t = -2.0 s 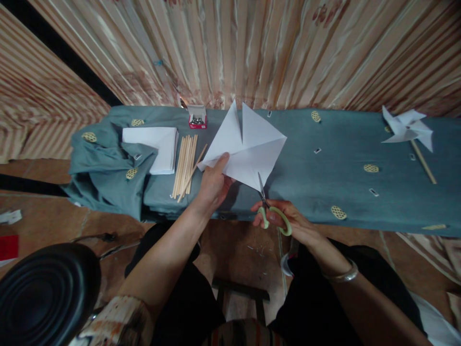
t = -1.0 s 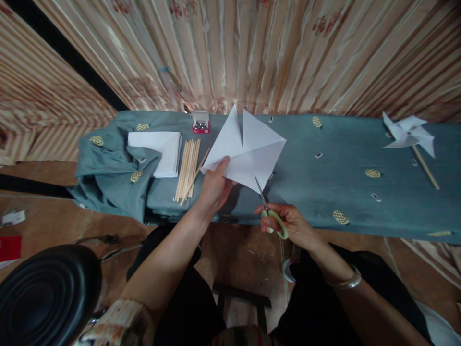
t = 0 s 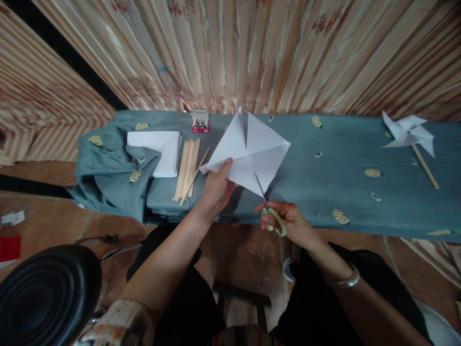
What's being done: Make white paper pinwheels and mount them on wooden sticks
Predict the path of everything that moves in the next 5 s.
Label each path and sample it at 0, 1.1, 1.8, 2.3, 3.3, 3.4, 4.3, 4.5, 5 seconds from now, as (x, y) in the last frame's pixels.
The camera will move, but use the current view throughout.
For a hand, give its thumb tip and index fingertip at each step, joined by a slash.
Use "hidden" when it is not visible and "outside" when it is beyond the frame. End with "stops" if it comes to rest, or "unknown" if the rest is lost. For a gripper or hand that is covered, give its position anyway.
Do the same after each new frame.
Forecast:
white slit paper square: (247, 156) (253, 160) (255, 163) (255, 163) (254, 164) (255, 164) (249, 162) (260, 176) (270, 190)
green-handled scissors: (267, 206) (268, 205) (270, 204) (270, 203) (269, 203) (270, 203) (303, 208) (342, 178) (315, 187)
left hand: (233, 159)/(233, 154) (239, 162)/(238, 161) (242, 166)/(242, 163) (242, 166)/(242, 163) (241, 168)/(241, 165) (241, 167)/(241, 165) (237, 162)/(236, 158) (248, 169)/(246, 169) (259, 176)/(260, 179)
right hand: (259, 217)/(256, 215) (260, 213)/(257, 213) (263, 210)/(258, 211) (260, 211)/(256, 212) (260, 210)/(260, 214) (260, 210)/(261, 214) (310, 219)/(288, 215) (324, 187)/(318, 180) (291, 200)/(296, 186)

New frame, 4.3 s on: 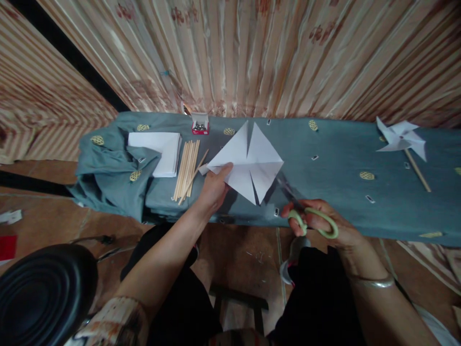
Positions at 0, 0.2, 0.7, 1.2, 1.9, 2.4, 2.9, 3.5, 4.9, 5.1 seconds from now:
white slit paper square: (247, 163) (257, 177) (267, 191) (274, 177) (239, 157) (239, 156) (242, 159) (241, 160) (245, 163) (245, 163)
green-handled scissors: (297, 208) (336, 180) (310, 188) (307, 177) (270, 210) (261, 211) stops
left hand: (235, 163)/(234, 159) (246, 170)/(244, 170) (256, 177)/(257, 180) (269, 178)/(271, 175) (232, 157)/(230, 156) (232, 157)/(231, 151) (235, 160)/(235, 158) (235, 161)/(234, 159) (238, 166)/(240, 162) (238, 165)/(240, 161)
right hand: (304, 218)/(284, 215) (318, 188)/(313, 181) (287, 200)/(292, 187) (285, 183)/(290, 179) (265, 217)/(258, 218) (255, 218)/(252, 224) (254, 215)/(251, 223) (254, 215)/(255, 224) stops

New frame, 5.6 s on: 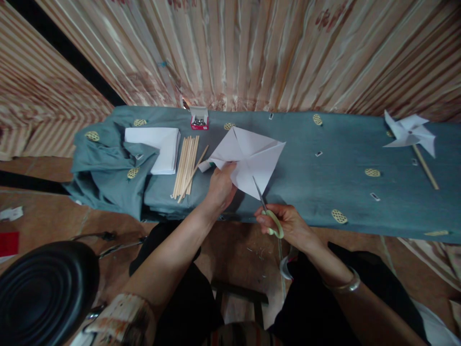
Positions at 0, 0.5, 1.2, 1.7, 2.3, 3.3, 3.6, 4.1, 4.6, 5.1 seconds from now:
white slit paper square: (245, 159) (251, 161) (252, 162) (253, 164) (255, 164) (255, 166) (255, 166) (256, 169) (256, 168) (265, 175)
green-handled scissors: (265, 208) (268, 206) (268, 206) (269, 206) (270, 205) (271, 206) (271, 205) (268, 210) (303, 188) (329, 172)
left hand: (239, 162)/(240, 159) (243, 168)/(246, 162) (245, 170)/(246, 165) (245, 172)/(247, 168) (248, 174)/(249, 171) (248, 175)/(249, 173) (248, 175)/(248, 173) (246, 176)/(248, 171) (251, 173)/(252, 160) (261, 179)/(257, 166)

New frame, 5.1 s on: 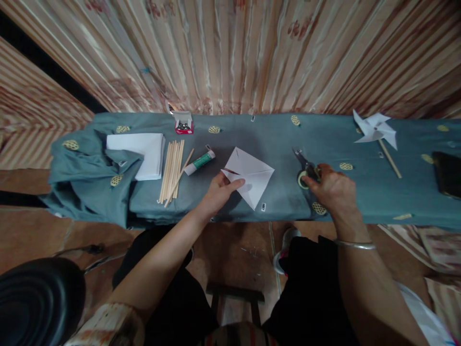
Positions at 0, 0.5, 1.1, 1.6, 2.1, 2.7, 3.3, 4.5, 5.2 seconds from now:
green and white glue stick: (200, 162) (200, 162) (200, 162) (200, 162) (200, 162) (200, 162) (200, 162) (201, 163) (247, 174)
white glue stick cap: (189, 169) (189, 169) (189, 169) (189, 169) (189, 169) (189, 169) (189, 169) hidden (228, 182)
left hand: (244, 179)/(241, 167) (241, 195)/(246, 184) (240, 198)/(242, 184) (240, 198)/(241, 184) (240, 198)/(243, 184) (232, 200)/(234, 185) (215, 201)/(217, 187) (196, 173)/(196, 160) (244, 186)/(242, 175)
right hand: (305, 177)/(319, 169) (257, 173)/(258, 165) (255, 172)/(255, 163) (269, 168)/(270, 159) (260, 181)/(249, 171) (251, 190)/(239, 178) (251, 189)/(239, 178) (262, 179)/(256, 167) (244, 176)/(238, 173)

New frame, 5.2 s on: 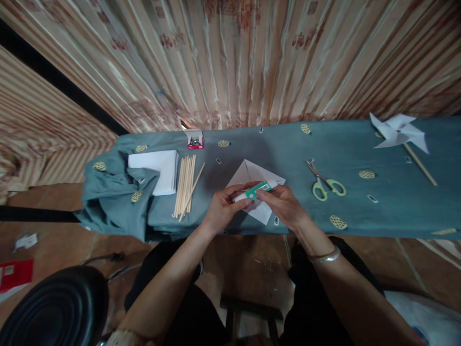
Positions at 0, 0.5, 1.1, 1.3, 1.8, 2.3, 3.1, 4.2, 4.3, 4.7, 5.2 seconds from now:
green and white glue stick: (258, 189) (277, 178) (278, 177) (274, 177) (270, 179) (264, 179) (260, 181) (263, 185) (264, 185) (265, 182) (261, 181)
white glue stick cap: (240, 197) (216, 184) (222, 173) stops
left hand: (255, 203)/(253, 190) (223, 186)/(222, 180) (234, 193)/(235, 180) (257, 213)/(258, 196) (263, 220)/(262, 200) stops
right hand: (255, 192)/(249, 187) (278, 171)/(272, 178) (270, 178)/(269, 177) (267, 177)/(267, 179) (261, 183)/(264, 183) (255, 186)/(261, 184) (250, 188)/(258, 185) (256, 193)/(258, 187) (256, 192)/(259, 187) (256, 189)/(261, 186) (253, 188)/(258, 185)

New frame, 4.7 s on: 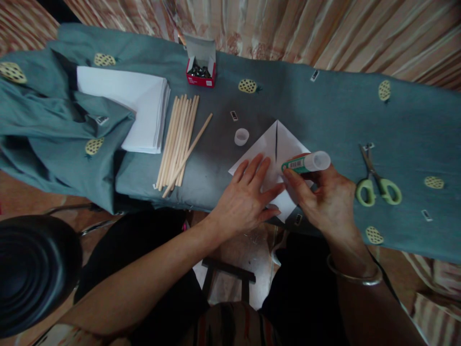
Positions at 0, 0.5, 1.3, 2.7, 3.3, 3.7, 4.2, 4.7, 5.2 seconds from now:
green and white glue stick: (303, 164) (299, 161) (360, 160) (312, 188) (298, 187) (295, 192) (275, 181) (226, 151) (225, 151)
white glue stick cap: (241, 136) (241, 136) (241, 136) (257, 179) (256, 182) (261, 188) (248, 184) (209, 161) (207, 162)
left hand: (280, 215)/(284, 186) (280, 215)/(284, 186) (280, 213)/(285, 186) (270, 190)/(268, 174) (267, 193)/(270, 175) (268, 195)/(274, 179) (259, 190)/(258, 174) (227, 172)/(226, 148) (269, 209)/(274, 201)
right hand: (287, 172)/(292, 168) (283, 169)/(287, 165) (350, 160)/(331, 158) (330, 192)/(320, 180) (313, 191)/(306, 180) (311, 195)/(303, 186) (311, 191)/(296, 177) (320, 196)/(310, 189) (302, 206)/(284, 189)

